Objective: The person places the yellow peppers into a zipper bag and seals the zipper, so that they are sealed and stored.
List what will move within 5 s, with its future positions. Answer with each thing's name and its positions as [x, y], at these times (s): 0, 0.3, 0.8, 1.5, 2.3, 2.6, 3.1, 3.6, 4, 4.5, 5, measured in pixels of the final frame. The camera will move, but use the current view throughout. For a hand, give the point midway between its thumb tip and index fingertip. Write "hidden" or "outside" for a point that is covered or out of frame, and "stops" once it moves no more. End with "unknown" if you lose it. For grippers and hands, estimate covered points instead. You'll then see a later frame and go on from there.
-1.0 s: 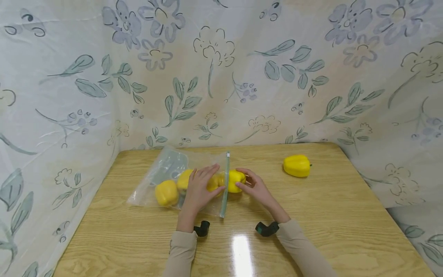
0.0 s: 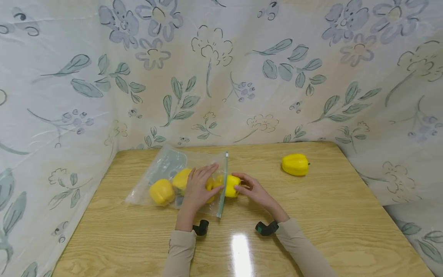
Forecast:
yellow bell pepper: [228, 185] [225, 185] [223, 185] [218, 183] [215, 184] [214, 184] [214, 185] [214, 184] stops
right hand: [235, 181] [234, 182] [233, 182] [232, 184] [231, 183] [230, 184] [230, 185] [230, 186] [233, 185] [237, 183] [247, 178]

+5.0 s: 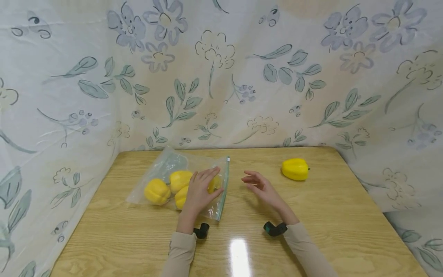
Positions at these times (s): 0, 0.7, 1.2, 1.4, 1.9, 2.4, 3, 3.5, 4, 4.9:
yellow bell pepper: [296, 169] [296, 169] [296, 169] [296, 169] [294, 168] [294, 168] [290, 168] [276, 168] [267, 168] [246, 172]
right hand: [247, 179] [265, 171] [287, 164] [292, 163] [296, 163] [299, 165] [295, 166] [282, 166] [273, 166] [251, 170]

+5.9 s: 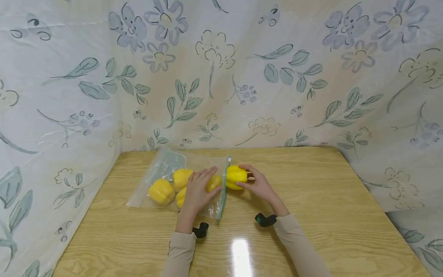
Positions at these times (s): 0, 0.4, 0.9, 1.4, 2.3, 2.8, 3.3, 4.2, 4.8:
yellow bell pepper: [235, 177] [232, 179] [229, 178] [226, 179] [220, 188] [218, 189] [218, 188] [215, 190] [214, 188]
right hand: [239, 175] [236, 177] [234, 177] [236, 178] [233, 181] [234, 180] [235, 180] [233, 183] [232, 184]

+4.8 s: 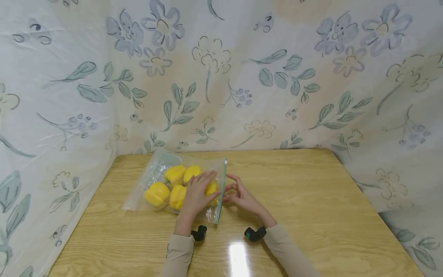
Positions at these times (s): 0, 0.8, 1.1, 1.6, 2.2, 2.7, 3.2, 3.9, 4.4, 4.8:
right hand: [229, 186] [226, 193] [224, 201] [220, 212] [220, 216] [218, 214] [217, 215] [217, 215] [221, 214] [227, 214]

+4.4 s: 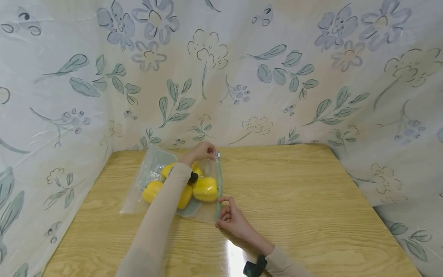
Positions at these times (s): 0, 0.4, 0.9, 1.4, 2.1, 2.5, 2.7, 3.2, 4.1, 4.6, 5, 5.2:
right hand: [219, 212] [225, 212] [225, 211] [225, 210] [227, 201] [225, 205] [225, 207] [223, 207] [222, 208] [225, 205] [231, 193] [232, 185]

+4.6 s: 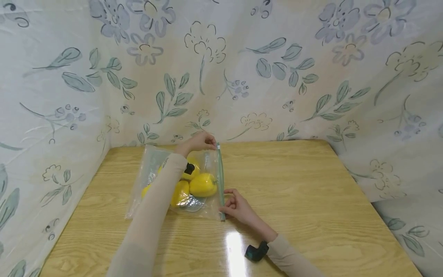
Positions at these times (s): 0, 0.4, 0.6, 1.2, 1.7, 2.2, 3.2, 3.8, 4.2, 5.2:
right hand: [223, 201] [229, 189] [231, 182] [226, 162] [224, 153] [224, 152] [224, 159] [224, 163] [224, 165] [225, 173]

